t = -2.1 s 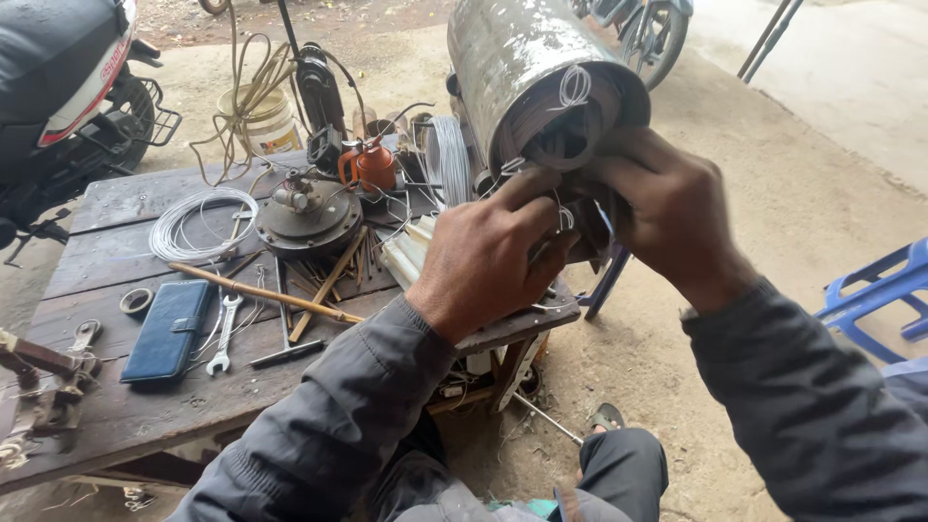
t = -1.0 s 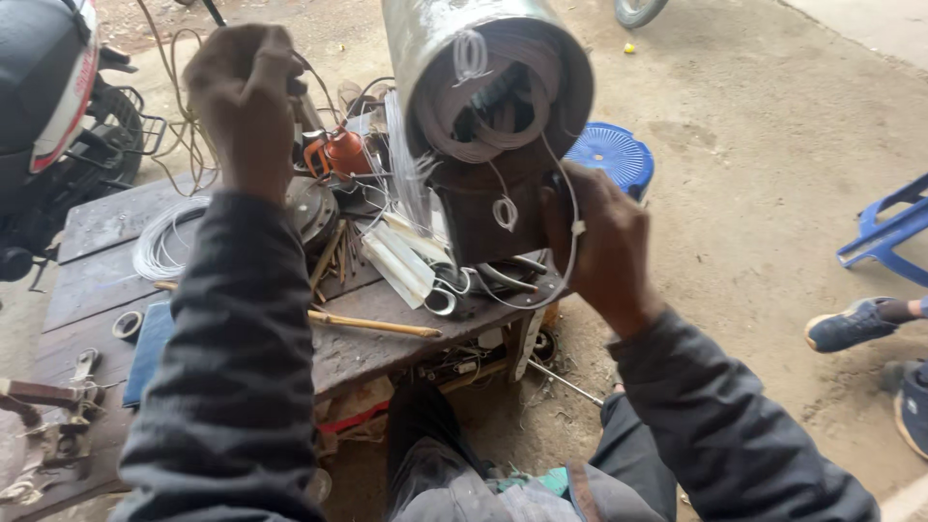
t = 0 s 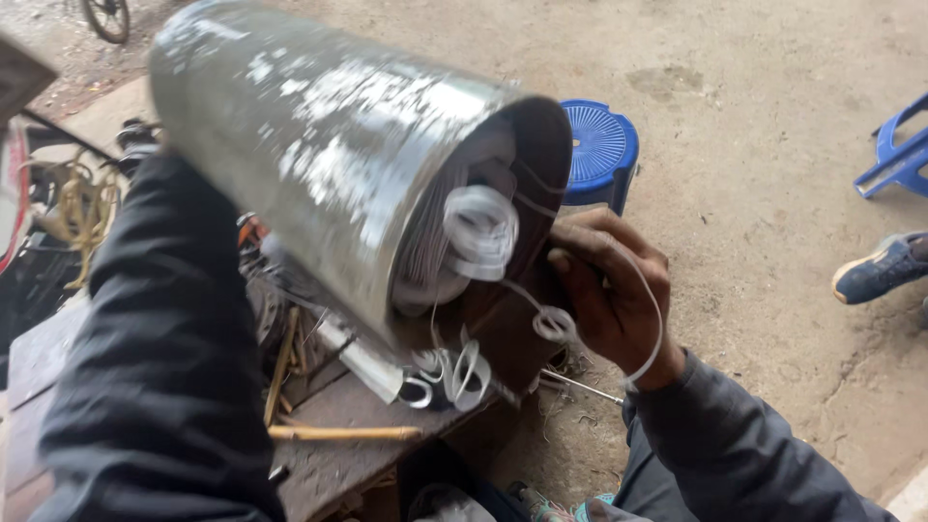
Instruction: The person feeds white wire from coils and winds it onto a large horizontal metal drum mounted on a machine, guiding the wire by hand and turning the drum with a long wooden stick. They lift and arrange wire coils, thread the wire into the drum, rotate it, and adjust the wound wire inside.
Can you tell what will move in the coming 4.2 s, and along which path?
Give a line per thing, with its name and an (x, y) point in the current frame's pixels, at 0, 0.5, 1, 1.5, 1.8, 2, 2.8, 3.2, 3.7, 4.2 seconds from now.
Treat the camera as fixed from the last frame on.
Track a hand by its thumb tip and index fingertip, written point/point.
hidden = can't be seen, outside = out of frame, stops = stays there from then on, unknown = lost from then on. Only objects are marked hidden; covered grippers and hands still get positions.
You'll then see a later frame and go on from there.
large metal drum on swivel mount: (362, 160) (427, 339) (329, 359) stops
bunch of white plastic strips: (370, 365) (370, 365) (351, 326) (220, 402) (460, 511) (490, 500) (517, 514) (419, 333) hidden hidden
right hand: (557, 250)/(547, 225) (550, 290)/(538, 259) (543, 417)/(545, 378) (593, 508)/(578, 435) outside/(448, 494) outside/(487, 489) outside (468, 379)/(456, 351) (377, 291)/(409, 288) (403, 235)/(406, 225)

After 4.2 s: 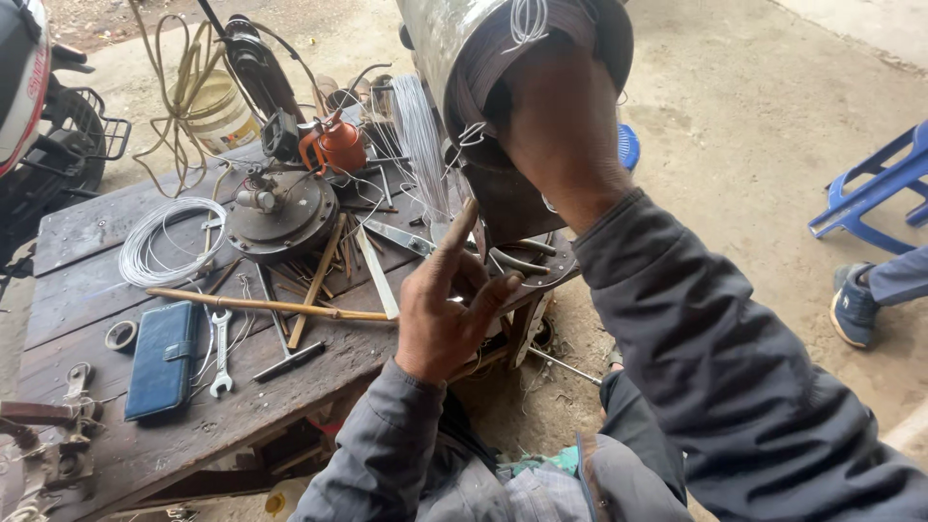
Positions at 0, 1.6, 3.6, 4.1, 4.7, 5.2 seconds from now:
large metal drum on swivel mount: (508, 51) (550, 67) (564, 84) (583, 92) (514, 20) (514, 20)
long white plastic strip: (376, 271) (376, 271) (376, 271) (391, 268) (421, 315) (537, 365)
left hand: (513, 282)/(465, 200) (547, 14)/outside (306, 131)/(310, 145) (405, 253)/(345, 242) (419, 323)/(416, 271) (488, 407)/(508, 348)
right hand: (506, 105)/(513, 95) (614, 178)/(621, 163) (601, 212)/(647, 194) (656, 164)/(657, 165) (623, 359)/(652, 328) (619, 372)/(584, 350)

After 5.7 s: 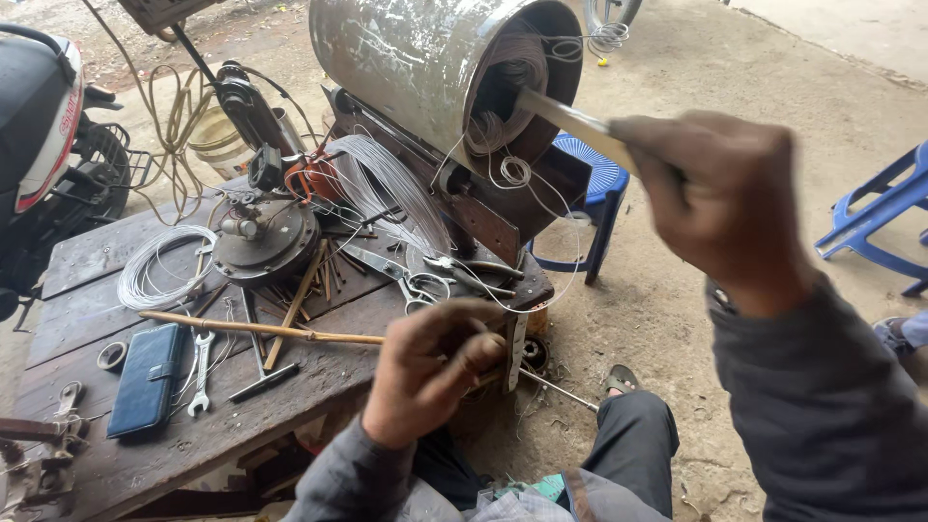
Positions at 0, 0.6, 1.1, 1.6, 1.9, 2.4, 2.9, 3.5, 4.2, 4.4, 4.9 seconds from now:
long white plastic strip: (577, 126) (514, 103) (518, 105) (511, 97) hidden hidden hidden hidden hidden hidden hidden
large coil of white wire: hidden hidden hidden hidden hidden hidden (383, 185) (370, 194) (275, 223) (290, 352) (373, 401)
left hand: (486, 338)/(493, 304) (423, 353)/(433, 332) (409, 362)/(420, 346) (400, 390)/(409, 374) (379, 389)/(385, 374) (326, 362)/(333, 364) (394, 201)/(410, 221) (338, 181)/(332, 171) (174, 227)/(170, 175) (152, 395)/(172, 339) (310, 487)/(310, 384)
right hand: (638, 142)/(626, 136) (559, 106)/(555, 107) (565, 107)/(564, 112) (517, 127)/(529, 103) (511, 114)/(518, 116) (657, 153)/(655, 147) (534, 366)/(537, 356) (508, 414)/(511, 401) (507, 420)/(506, 405) (492, 418)/(500, 386) (449, 448)/(445, 410)

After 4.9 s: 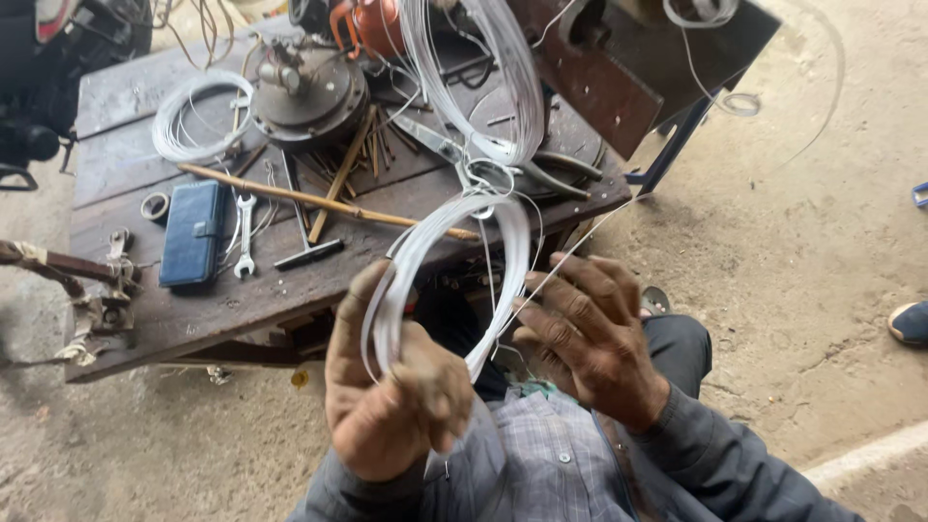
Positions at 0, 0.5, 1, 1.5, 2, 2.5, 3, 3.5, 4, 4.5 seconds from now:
large coil of white wire: (447, 290) (384, 277) (282, 273) (310, 326) (351, 261) (611, 327) (824, 395) (756, 341) (706, 421) outside
left hand: (389, 372)/(385, 262) (226, 438)/(249, 195) outside/(85, 200) (319, 32)/outside (367, 80)/(350, 47) (516, 427)/(491, 262) (732, 427)/(677, 392) (624, 333)/(610, 359) (596, 446)/(583, 424) outside/(420, 34)
right hand: (513, 346)/(516, 308) (462, 327)/(457, 297) (398, 292)/(378, 267) (418, 310)/(405, 290) (460, 266)/(445, 248) (690, 369)/(675, 325) (899, 426)/(911, 374) (843, 119)/(845, 68) (695, 160)/(731, 85) (728, 159)/(723, 104)

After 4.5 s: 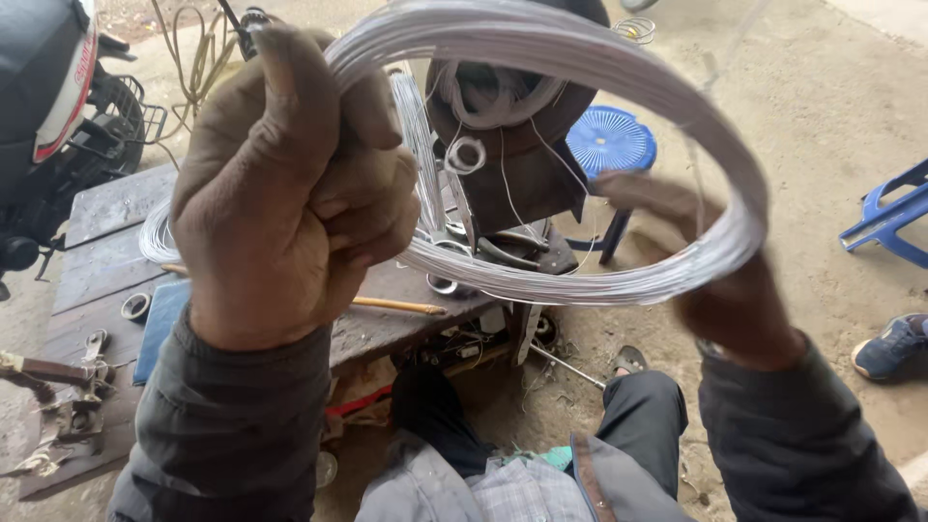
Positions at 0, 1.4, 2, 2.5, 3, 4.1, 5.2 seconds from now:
large coil of white wire: (544, 152) (682, 400) (683, 361) (631, 325) (580, 279) (513, 253) (549, 323)
left hand: (264, 91)/(357, 184) (480, 174)/(464, 147) (512, 270)/(516, 218) (576, 322)/(583, 224) (510, 265)/(532, 250) (542, 257)/(566, 129) (447, 141)/(498, 214)
right hand: (621, 241)/(613, 199) (761, 381)/(733, 340) (760, 339)/(736, 287) (670, 268)/(655, 224) (632, 242)/(624, 192) (559, 338)/(622, 275) (537, 266)/(544, 231)

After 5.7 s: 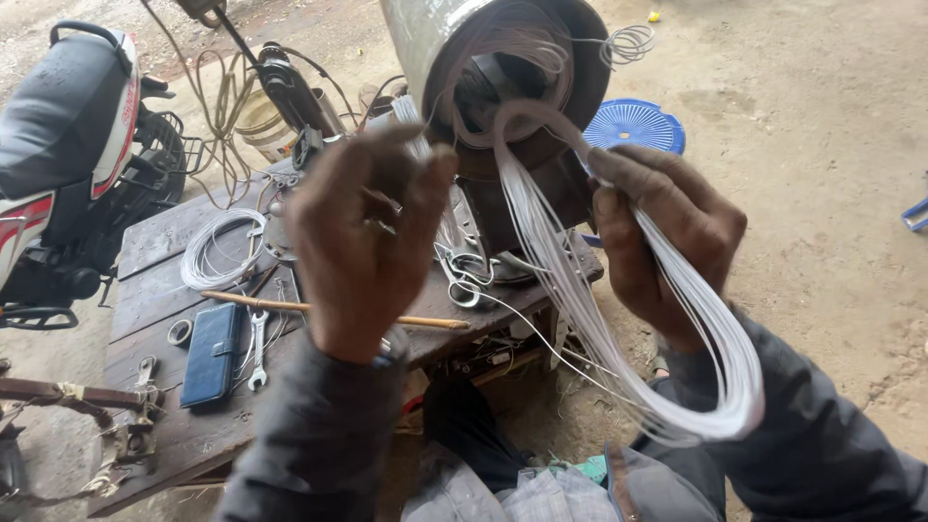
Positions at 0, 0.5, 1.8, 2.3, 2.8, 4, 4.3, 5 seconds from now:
large coil of white wire: (626, 276) (667, 312) (553, 245) (553, 246) (531, 244) (554, 225) (549, 215) (533, 218)
right hand: (611, 185)/(605, 153) (640, 227)/(631, 189) (540, 146)/(542, 111) (537, 130)/(540, 97) (525, 168)/(525, 122) (530, 150)/(532, 100) (532, 134)/(515, 75) (548, 130)/(524, 51)

